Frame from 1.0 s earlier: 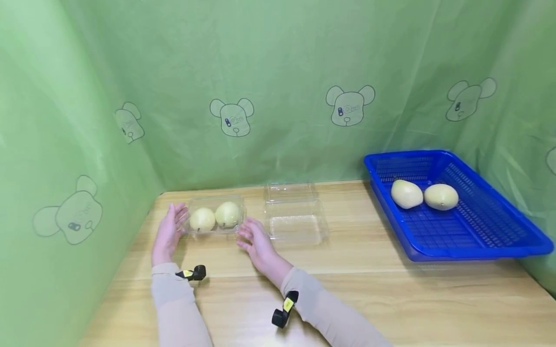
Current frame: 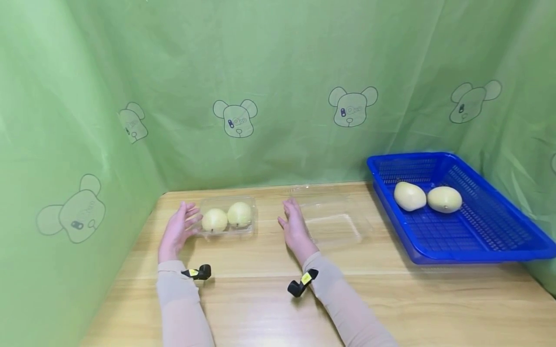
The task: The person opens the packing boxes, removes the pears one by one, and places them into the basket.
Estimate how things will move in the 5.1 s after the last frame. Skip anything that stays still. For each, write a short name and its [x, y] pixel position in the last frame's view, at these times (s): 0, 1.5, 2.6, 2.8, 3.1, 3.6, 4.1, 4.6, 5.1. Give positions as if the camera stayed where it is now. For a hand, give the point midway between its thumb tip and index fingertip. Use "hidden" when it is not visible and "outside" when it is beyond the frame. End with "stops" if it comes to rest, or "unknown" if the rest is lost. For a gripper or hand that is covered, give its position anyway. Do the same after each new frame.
clear plastic clamshell box: [227, 218] [258, 214] stops
empty clear plastic clamshell box: [328, 217] [345, 215] stops
pale yellow pear: [240, 215] [269, 212] stops
left hand: [205, 202] [252, 192] [299, 216] [299, 225] [300, 233] [293, 232] [285, 229] [280, 233] [279, 233]

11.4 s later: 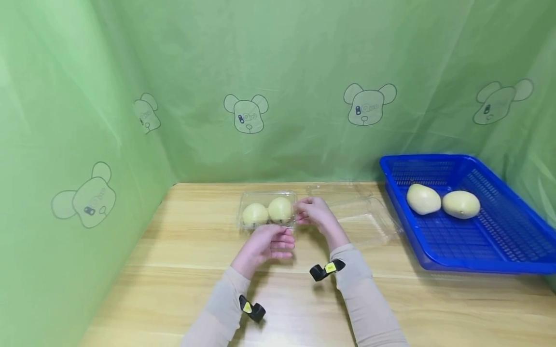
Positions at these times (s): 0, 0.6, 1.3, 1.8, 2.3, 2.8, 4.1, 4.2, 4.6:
left hand: [302, 229] [280, 209] [250, 193] [252, 199] [247, 200] [246, 199] [253, 206] [254, 207] [257, 210]
right hand: [309, 205] [312, 199] [311, 194] [305, 194] [274, 208] [259, 241] [269, 233] stops

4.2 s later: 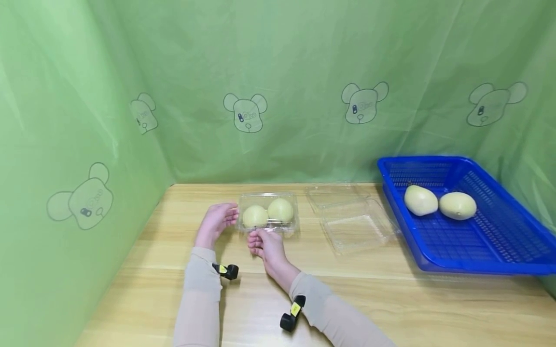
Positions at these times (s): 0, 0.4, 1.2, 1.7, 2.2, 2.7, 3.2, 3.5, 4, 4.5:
left hand: [252, 205] [255, 208] [256, 210] [258, 208] [254, 207] [252, 202] [253, 196] [253, 195] [251, 190] [250, 187]
right hand: [266, 232] [265, 233] [264, 234] [264, 234] [263, 233] [265, 232] [277, 237] [292, 236] [312, 225] [310, 219]

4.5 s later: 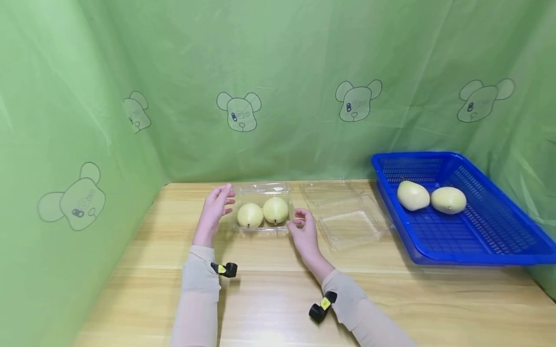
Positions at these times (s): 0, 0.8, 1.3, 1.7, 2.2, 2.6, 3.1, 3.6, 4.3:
clear plastic clamshell box: [262, 208] [263, 206] [262, 204] [263, 204] [262, 201] stops

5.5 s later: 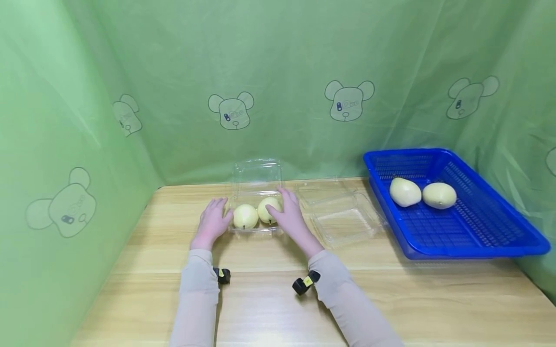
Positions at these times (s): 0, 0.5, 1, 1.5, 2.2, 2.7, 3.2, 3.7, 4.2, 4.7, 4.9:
pale yellow pear: [269, 210] [267, 209] [267, 209] [266, 209] [266, 207] [265, 205] [270, 198] [293, 185] [323, 180] [358, 178] [372, 177]
right hand: [285, 195] [278, 202] [279, 207] [278, 208] [278, 206] [278, 204] [284, 197] [306, 182] [336, 178] [373, 174] [387, 173]

